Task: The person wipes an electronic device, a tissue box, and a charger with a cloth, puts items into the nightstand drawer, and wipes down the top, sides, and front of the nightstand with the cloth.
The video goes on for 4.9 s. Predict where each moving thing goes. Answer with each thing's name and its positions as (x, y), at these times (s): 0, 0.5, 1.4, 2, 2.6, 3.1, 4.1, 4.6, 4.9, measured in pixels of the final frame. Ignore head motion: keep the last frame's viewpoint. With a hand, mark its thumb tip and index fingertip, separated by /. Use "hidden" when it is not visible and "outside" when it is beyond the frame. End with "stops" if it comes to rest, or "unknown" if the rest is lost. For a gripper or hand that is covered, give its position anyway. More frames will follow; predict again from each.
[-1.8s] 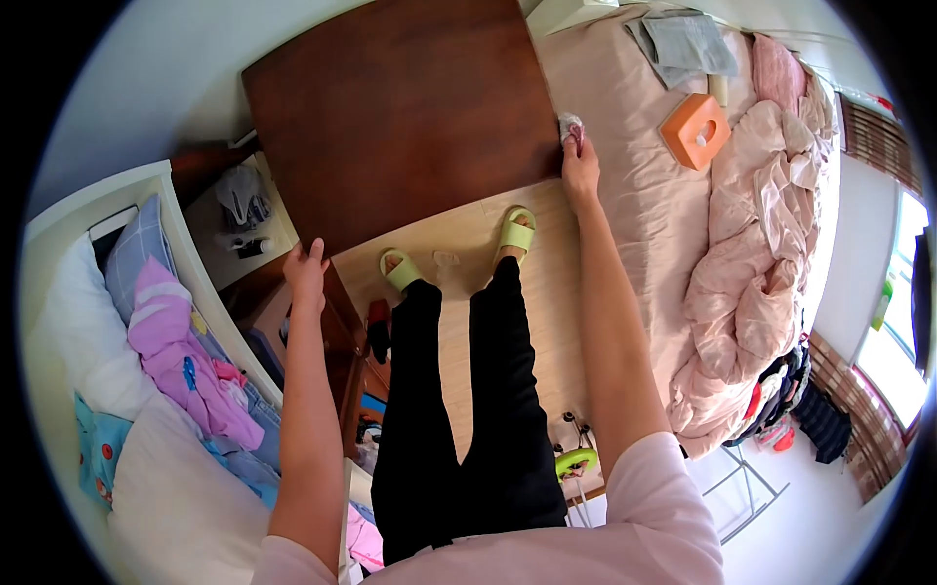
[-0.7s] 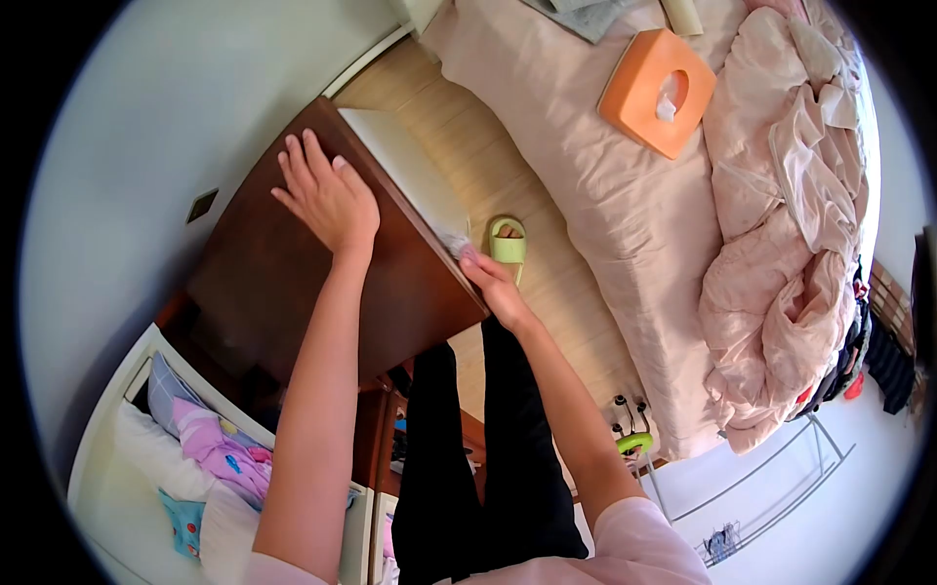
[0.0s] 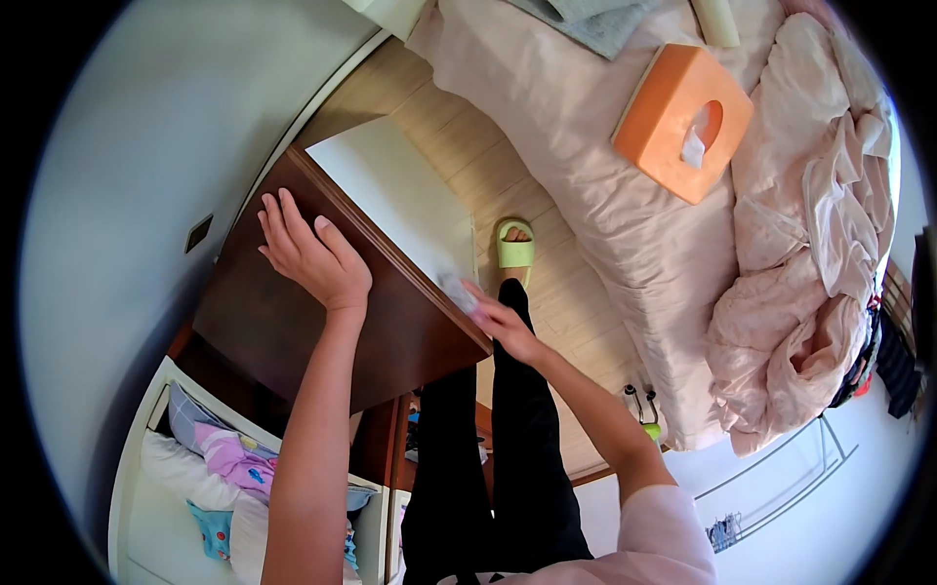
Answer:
white and pink cloth: (458, 294) (345, 138) (392, 155) (343, 129) (425, 200) (431, 170) (456, 202) (476, 287) (519, 312)
right hand: (472, 318)/(461, 315) (342, 161)/(346, 139) (390, 166)/(389, 157) (352, 140)/(341, 132) (428, 217)/(425, 206) (432, 175)/(424, 172) (456, 207)/(450, 210) (482, 300)/(476, 290) (546, 299)/(524, 281)

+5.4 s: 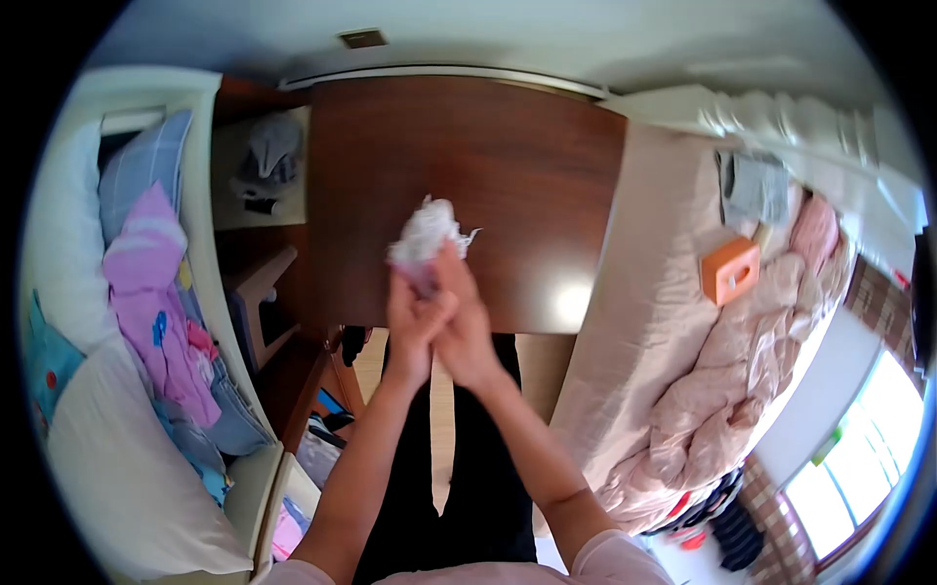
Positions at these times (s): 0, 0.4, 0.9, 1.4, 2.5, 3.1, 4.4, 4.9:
white and pink cloth: (429, 238) (267, 242) (332, 274) (318, 255) (340, 165) (360, 170) (372, 194) (360, 263)
left hand: (442, 295)/(427, 245) (263, 251)/(275, 242) (323, 287)/(347, 281) (300, 272)/(333, 262) (332, 170)/(360, 163) (356, 176)/(378, 173) (370, 195)/(381, 198) (349, 284)/(362, 272)
right hand: (430, 302)/(434, 250) (341, 194)/(335, 176) (337, 197)/(336, 174) (339, 197)/(338, 175) (339, 195)/(341, 172) (343, 195)/(345, 172) (340, 195)/(347, 173) (337, 197)/(336, 175)

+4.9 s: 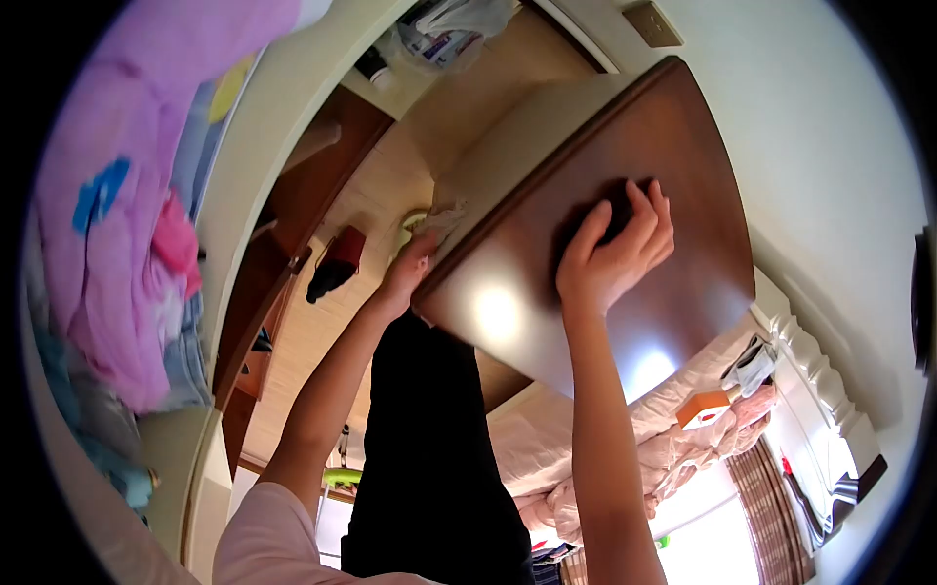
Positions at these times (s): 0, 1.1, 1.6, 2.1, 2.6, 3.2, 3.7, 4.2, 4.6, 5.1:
white and pink cloth: (444, 222) (424, 294) (503, 360) (550, 341) (535, 361) (569, 375) (547, 341) (511, 367) (481, 331) (464, 268)
left hand: (417, 240)/(433, 231) (416, 311)/(448, 288) (485, 368)/(516, 368) (555, 373)/(561, 350) (541, 383)/(556, 352) (572, 402)/(582, 374) (543, 359)/(560, 348) (511, 385)/(514, 358) (457, 333)/(479, 328) (456, 267)/(473, 264)
right hand: (608, 205)/(633, 185) (549, 383)/(561, 360) (549, 387)/(560, 365) (587, 419)/(589, 407) (598, 424)/(599, 416) (612, 414)/(613, 405) (609, 414)/(610, 405) (591, 431)/(587, 424) (564, 423)/(558, 420) (516, 386)/(510, 382)

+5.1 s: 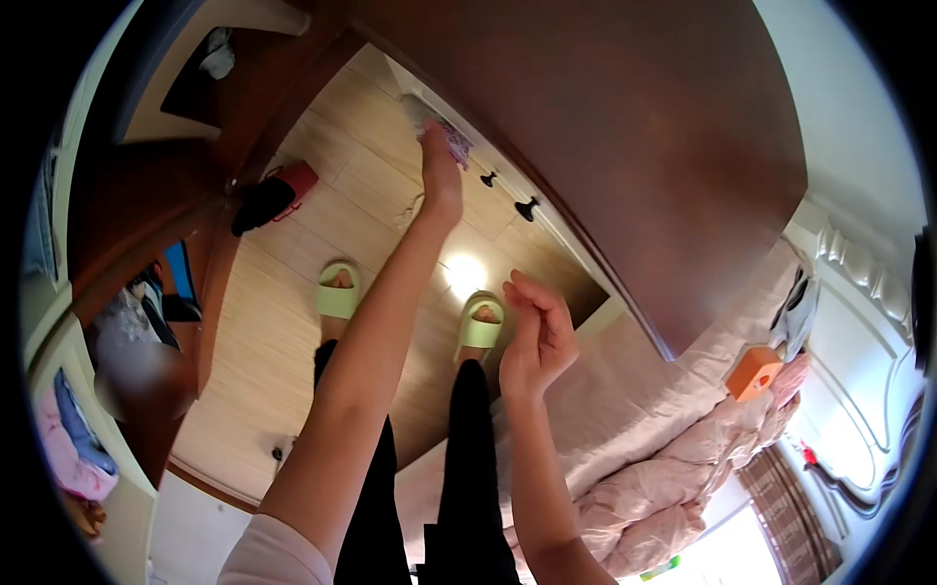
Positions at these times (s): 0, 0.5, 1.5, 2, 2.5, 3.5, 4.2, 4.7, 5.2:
white and pink cloth: (439, 129) (431, 118) (567, 284) (576, 270) (466, 219) (542, 227) (464, 155) (561, 256) (458, 155)
left hand: (427, 120)/(452, 127) (448, 150)/(426, 104) (530, 297)/(568, 261) (466, 190)/(485, 199) (380, 135)/(408, 140) (377, 128)/(403, 134) (370, 125)/(395, 127) (435, 147)/(458, 155) (368, 131)/(396, 134)
right hand: (528, 298)/(519, 283) (492, 243)/(486, 229) (571, 288)/(587, 286) (561, 259)/(580, 266) (456, 228)/(473, 229) (528, 218)/(550, 228) (451, 171)/(458, 154) (548, 254)/(562, 252) (436, 163)/(445, 147)

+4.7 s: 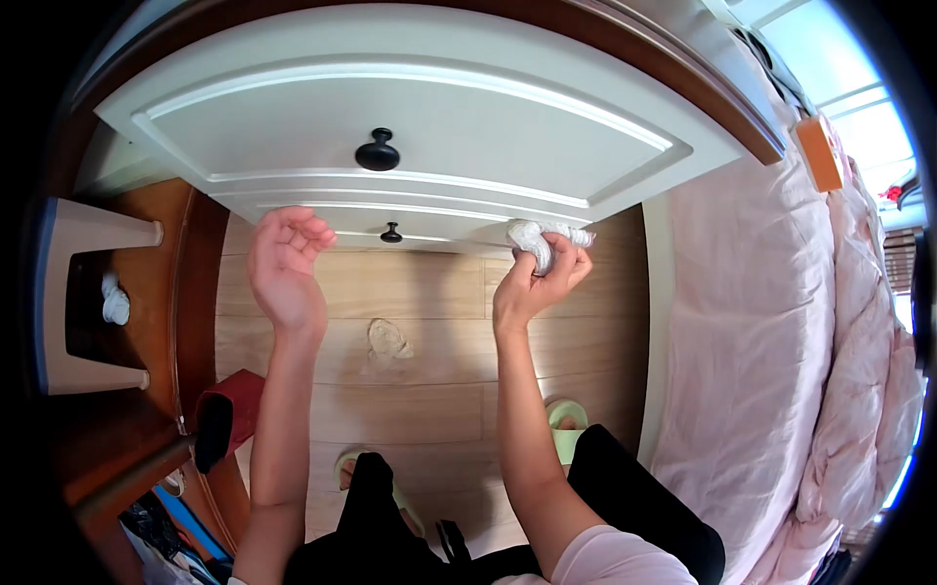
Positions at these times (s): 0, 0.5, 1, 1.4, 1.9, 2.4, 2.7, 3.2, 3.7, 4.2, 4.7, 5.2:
white and pink cloth: (545, 240) (328, 229) (351, 231) (418, 231) (545, 246) (363, 239) (288, 218) (363, 245) (534, 252) (297, 215) (301, 240) (504, 255)
left hand: (266, 219)/(301, 212) (192, 255)/(221, 239) (196, 253)/(224, 238) (247, 230)/(280, 221) (260, 236)/(292, 228) (205, 254)/(227, 243) (179, 282)/(197, 270) (214, 263)/(234, 255) (271, 239)/(297, 234) (203, 267)/(226, 257) (179, 292)/(199, 280) (249, 248)/(275, 242)
right hand: (529, 253)/(539, 234) (316, 257)/(306, 230) (351, 258)/(332, 227) (414, 261)/(404, 218) (530, 259)/(549, 239) (356, 246)/(375, 232) (282, 239)/(278, 215) (370, 263)/(351, 242) (530, 259)/(547, 245) (303, 241)/(280, 213) (299, 271)/(298, 262) (483, 273)/(478, 260)

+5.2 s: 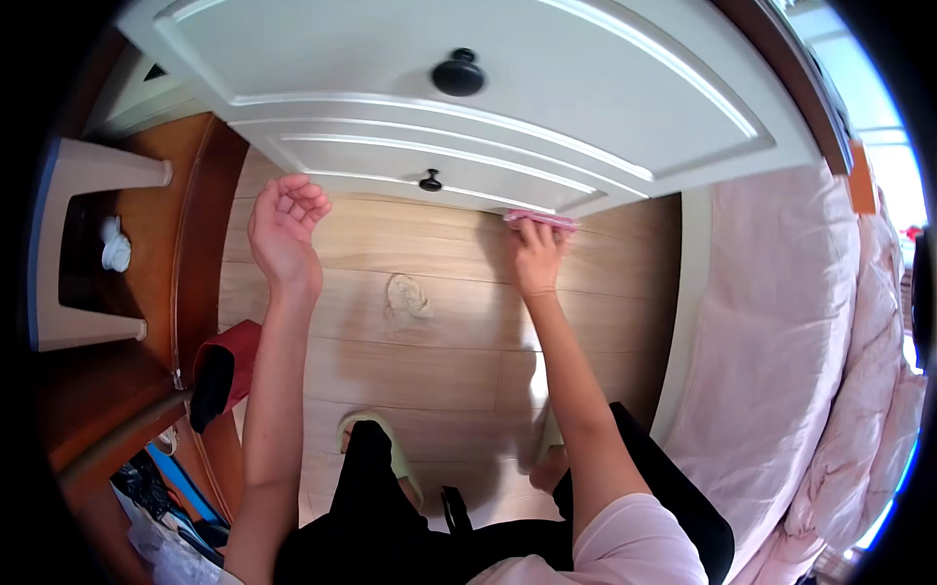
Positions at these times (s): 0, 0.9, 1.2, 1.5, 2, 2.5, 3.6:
white and pink cloth: (540, 221) (442, 156) (265, 156) (304, 232) (602, 264) (594, 199) (550, 162)
white nightstand with brown top: (468, 80) (468, 80) (468, 80) (468, 80) (468, 80) (462, 2) outside
left hand: (269, 184)/(299, 180) (224, 202)/(253, 192) (196, 218)/(224, 205) (188, 223)/(214, 210) (285, 162)/(242, 146) unknown
right hand: (516, 237)/(513, 222) (418, 170)/(430, 151) (263, 189)/(243, 164) (308, 229)/(306, 208) (590, 242)/(634, 237) (588, 169)/(623, 161) (561, 139)/(573, 133)

